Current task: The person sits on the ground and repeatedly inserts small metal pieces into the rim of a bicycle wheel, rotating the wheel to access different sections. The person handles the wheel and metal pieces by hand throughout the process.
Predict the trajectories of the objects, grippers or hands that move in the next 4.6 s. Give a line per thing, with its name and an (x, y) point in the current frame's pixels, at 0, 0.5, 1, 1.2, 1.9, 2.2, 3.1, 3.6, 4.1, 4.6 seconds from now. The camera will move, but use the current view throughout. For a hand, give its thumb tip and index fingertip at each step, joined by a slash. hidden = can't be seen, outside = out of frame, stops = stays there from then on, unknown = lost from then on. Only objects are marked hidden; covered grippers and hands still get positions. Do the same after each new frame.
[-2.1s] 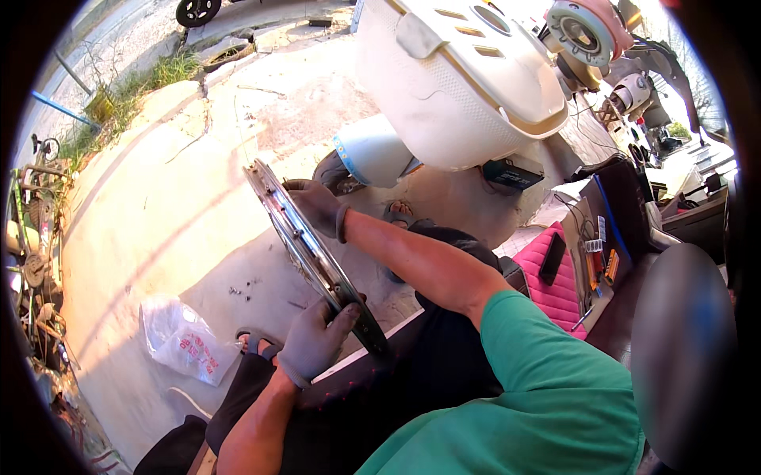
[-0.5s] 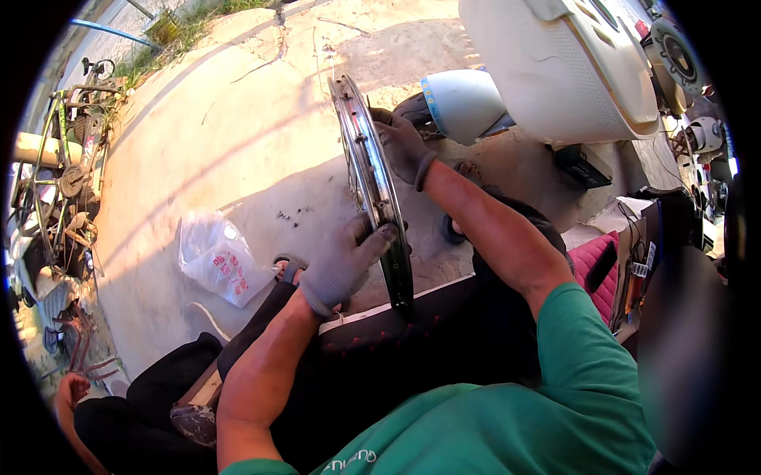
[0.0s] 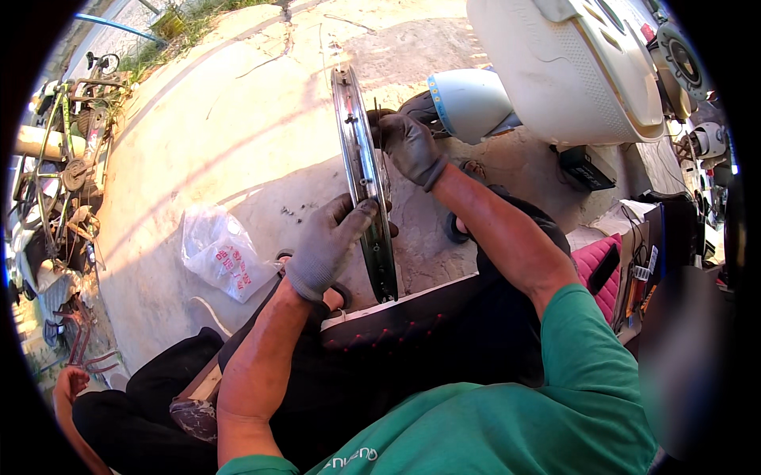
silver spoked bicycle wheel: (366, 185) (367, 185) (368, 184) (368, 185) (369, 186) (380, 189) (378, 176) stops
left hand: (371, 203)/(384, 206) (373, 203)/(387, 208) (370, 200)/(385, 206) (371, 200)/(385, 205) (383, 210)/(390, 211) (337, 186)/(343, 187) (297, 224)/(299, 217) (298, 224)/(298, 225) (300, 223)/(299, 223) (308, 219)/(305, 219)
right hand: (382, 114)/(362, 117) (371, 121)/(358, 123) (367, 121)/(356, 122) (362, 126)/(348, 127) (360, 137)/(343, 135) (365, 133)/(343, 147) (377, 141)/(363, 156) (374, 141)/(362, 158) (377, 150)/(366, 162) (374, 146)/(361, 166)

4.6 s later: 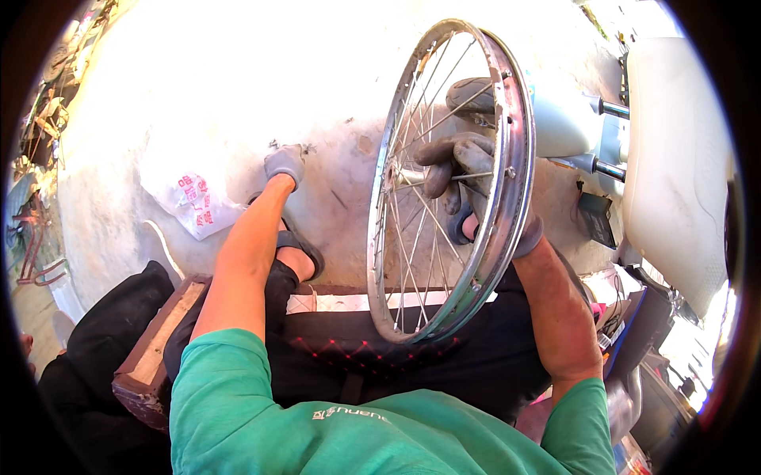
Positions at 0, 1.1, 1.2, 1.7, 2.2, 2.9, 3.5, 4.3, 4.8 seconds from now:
silver spoked bicycle wheel: (446, 180) (387, 199) (387, 198) (405, 219) (398, 236) (384, 226) (385, 216) stops
left hand: (301, 158)/(297, 156) (414, 129)/(418, 110) (405, 127)/(409, 111) (409, 137)/(415, 112) (419, 157)/(419, 141) (385, 160)/(396, 136) (382, 134)/(392, 118) (388, 125)/(392, 107) (387, 126)/(390, 105)
right hand: (461, 145)/(424, 157) (372, 143)/(349, 163) (376, 143)/(355, 164) (422, 131)/(395, 121) (435, 157)/(408, 132) (415, 146)/(391, 129) (403, 131)/(374, 119) (415, 133)/(377, 113) (402, 133)/(371, 117)

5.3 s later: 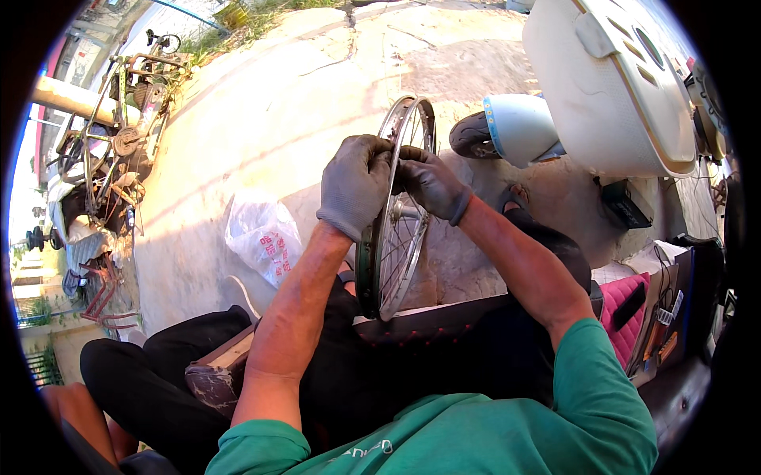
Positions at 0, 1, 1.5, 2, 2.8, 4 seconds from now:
left hand: (381, 155)/(383, 148) (397, 151)/(386, 146) (394, 152)/(387, 145) (378, 144)/(365, 119) (372, 142)/(367, 124) (372, 141)/(372, 128)

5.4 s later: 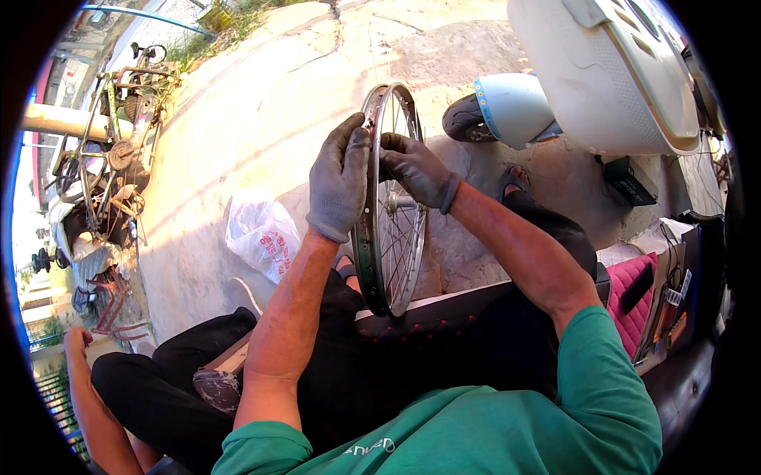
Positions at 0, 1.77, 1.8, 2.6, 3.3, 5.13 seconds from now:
silver spoked bicycle wheel: (390, 201) (386, 202) (385, 201) (390, 209) (394, 207) (425, 181)
left hand: (357, 136)/(359, 123) (357, 134)/(359, 112) (357, 135)/(359, 113) (379, 139)/(378, 121) (389, 144)/(392, 124) (344, 204)/(333, 211)
right hand: (375, 148)/(363, 148) (379, 202)/(378, 205) (379, 203)/(378, 205) (383, 211)/(384, 220) (388, 213)/(395, 222) (427, 222)/(417, 215)

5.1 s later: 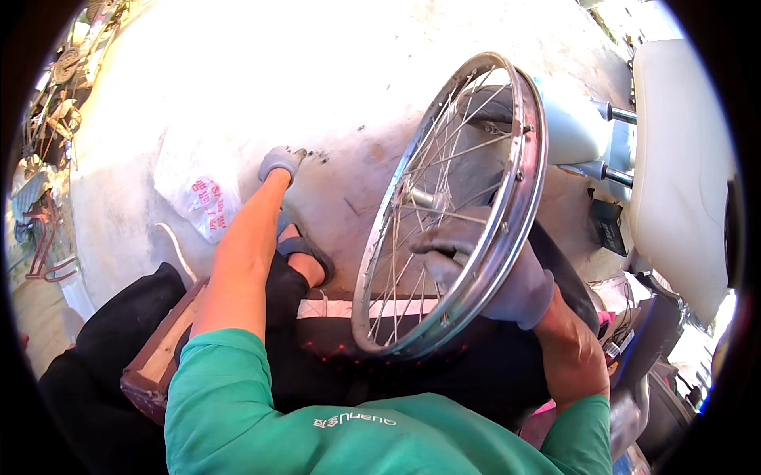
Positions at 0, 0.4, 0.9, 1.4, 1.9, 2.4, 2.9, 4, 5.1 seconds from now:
silver spoked bicycle wheel: (449, 207) (449, 201) (438, 209) (423, 212) (429, 211) (425, 212) (428, 246) (422, 248) (427, 252)
small metal spoke nipple: hidden hidden hidden (422, 256) (412, 215) (427, 216) (431, 260) (421, 235) hidden
left hand: (300, 153)/(284, 157) (291, 158)/(283, 157) (302, 135)/(302, 138) (411, 266)/(419, 245) (402, 225)/(403, 202) (404, 229)/(415, 211) (414, 273)/(419, 256) (397, 236)/(421, 221) (413, 253)/(430, 237)
right hand: (435, 268)/(424, 255) (432, 263)/(424, 252) (424, 240)/(415, 223) (408, 230)/(418, 218) (410, 217)/(414, 199) (417, 212)/(407, 202) (416, 242)/(406, 238) (389, 229)/(375, 222) (415, 233)/(396, 224)

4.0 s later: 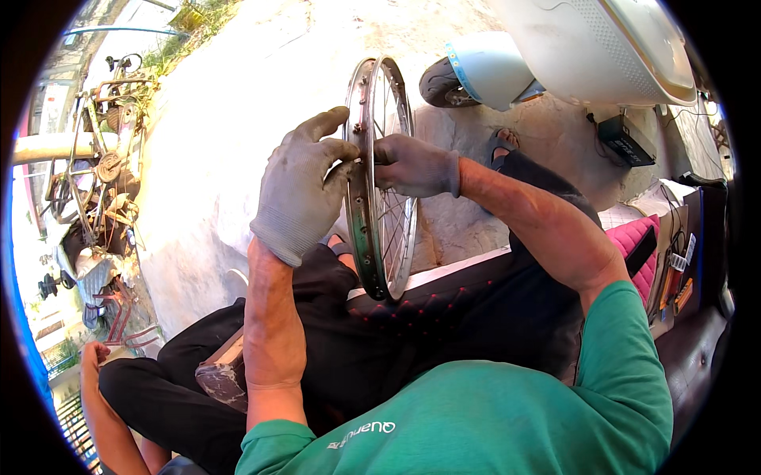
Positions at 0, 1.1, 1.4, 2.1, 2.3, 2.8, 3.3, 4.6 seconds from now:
right hand: (361, 178)/(358, 182) (378, 174)/(377, 181) (373, 173)/(388, 186) (374, 174)/(381, 187) (373, 173)/(380, 187) (375, 171)/(377, 185) (371, 171)/(374, 187) (372, 168)/(365, 179)

